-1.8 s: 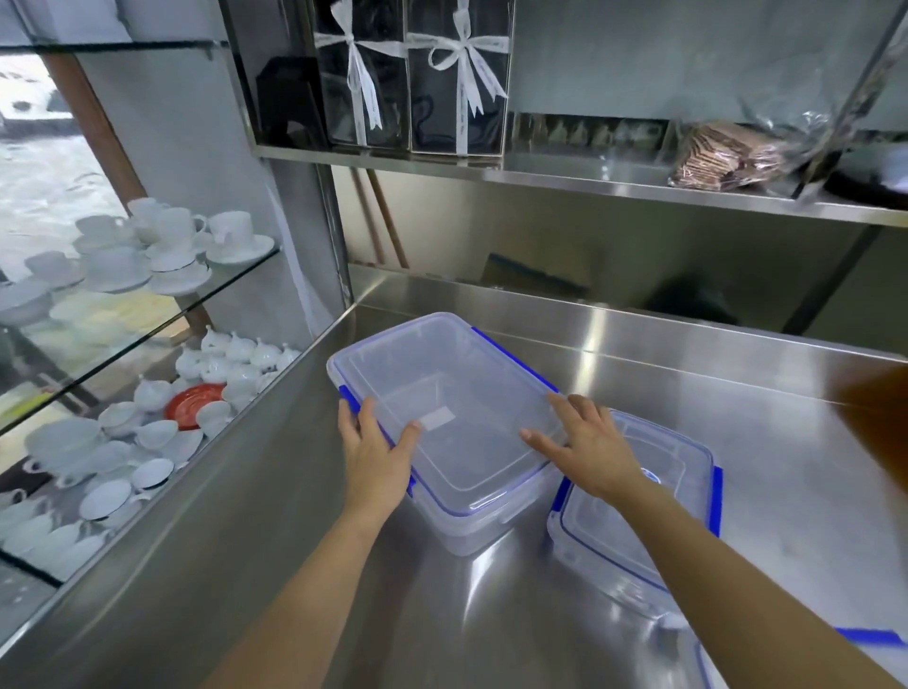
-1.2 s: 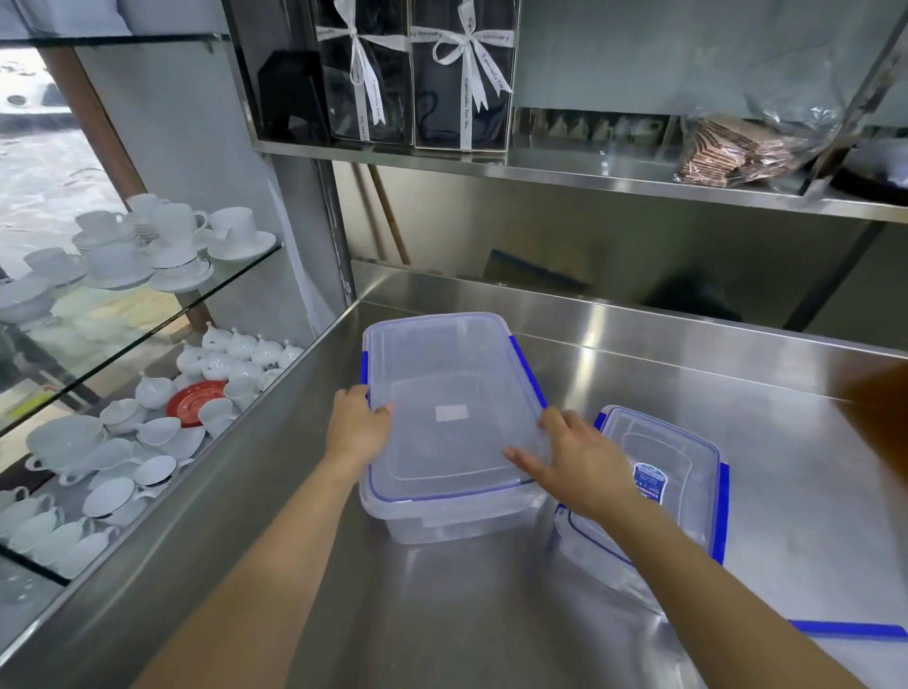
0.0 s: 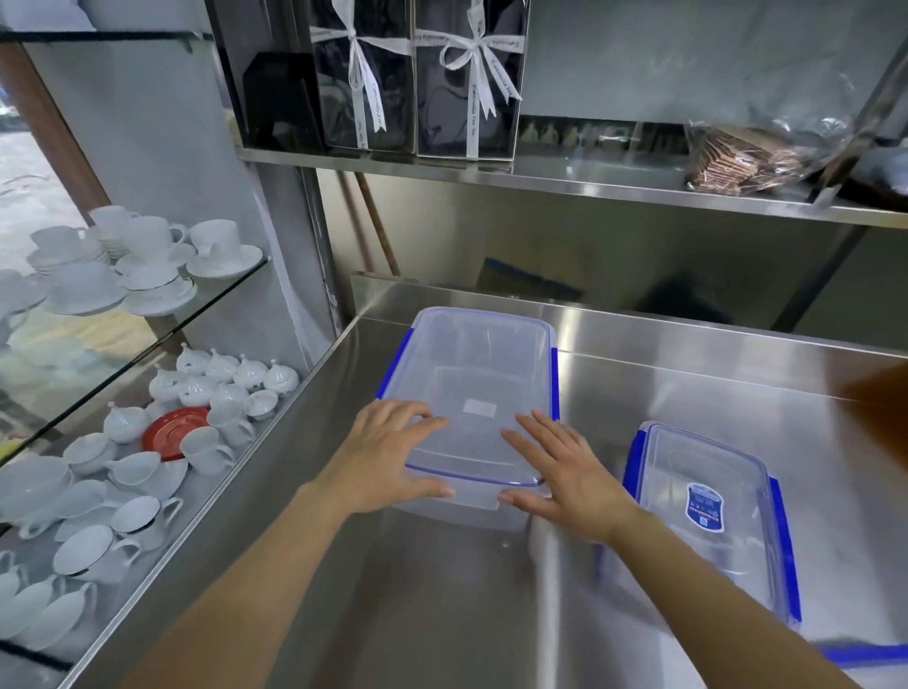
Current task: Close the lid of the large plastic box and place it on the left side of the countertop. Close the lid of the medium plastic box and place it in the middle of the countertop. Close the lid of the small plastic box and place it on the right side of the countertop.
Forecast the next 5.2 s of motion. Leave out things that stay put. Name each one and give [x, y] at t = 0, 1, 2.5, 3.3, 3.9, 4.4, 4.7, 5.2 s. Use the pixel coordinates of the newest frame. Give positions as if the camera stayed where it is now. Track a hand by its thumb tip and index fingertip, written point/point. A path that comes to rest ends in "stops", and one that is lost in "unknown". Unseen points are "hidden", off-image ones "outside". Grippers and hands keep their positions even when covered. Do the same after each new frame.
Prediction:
large clear plastic box with blue clips: [471, 401] [458, 369] stops
clear plastic box with blue label on lid: [705, 517] [705, 517] [664, 451] [641, 380] stops
small plain clear plastic box with blue clips: [872, 672] [872, 672] [872, 672] [872, 672] [872, 672] outside outside outside
left hand: [453, 487]/[450, 413] [608, 462]/[604, 421] [659, 513]/[650, 443] [647, 428]/[635, 384] [811, 590]/[761, 533] outside/[876, 656] outside/[814, 636] outside/[832, 603]
right hand: [503, 491]/[501, 422] [692, 438]/[722, 416] [684, 528]/[678, 439] [656, 433]/[675, 388] outside outside outside outside

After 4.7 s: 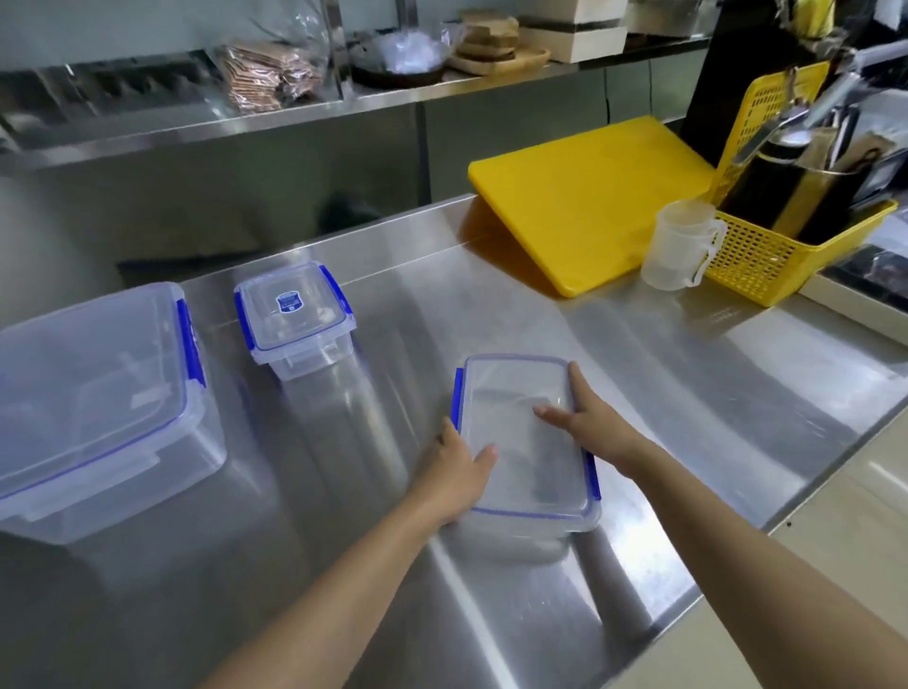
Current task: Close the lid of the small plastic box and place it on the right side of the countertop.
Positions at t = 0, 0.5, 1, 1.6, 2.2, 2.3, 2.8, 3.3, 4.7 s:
clear plastic box with blue label on lid: [295, 315] [295, 315] [295, 315] [295, 315] [295, 315] [295, 315] [295, 315] [297, 308] [337, 299]
small plain clear plastic box with blue clips: [524, 440] [502, 421] [481, 381] [413, 296] [410, 278] [428, 273] [481, 256] stops
left hand: [492, 440]/[456, 420] [546, 477]/[438, 395] [512, 446]/[446, 358] [432, 326]/[394, 297] [428, 299]/[393, 275] [446, 292]/[412, 269] [498, 273]/[464, 251] [329, 277]/[291, 270] [279, 303]/[231, 297]
right hand: [533, 400]/[563, 361] [504, 409]/[512, 337] [528, 436]/[512, 342] [452, 317]/[443, 285] [444, 295]/[438, 256] [460, 289]/[457, 253] [514, 268]/[508, 237] [435, 260]/[436, 238] [346, 296]/[354, 271]

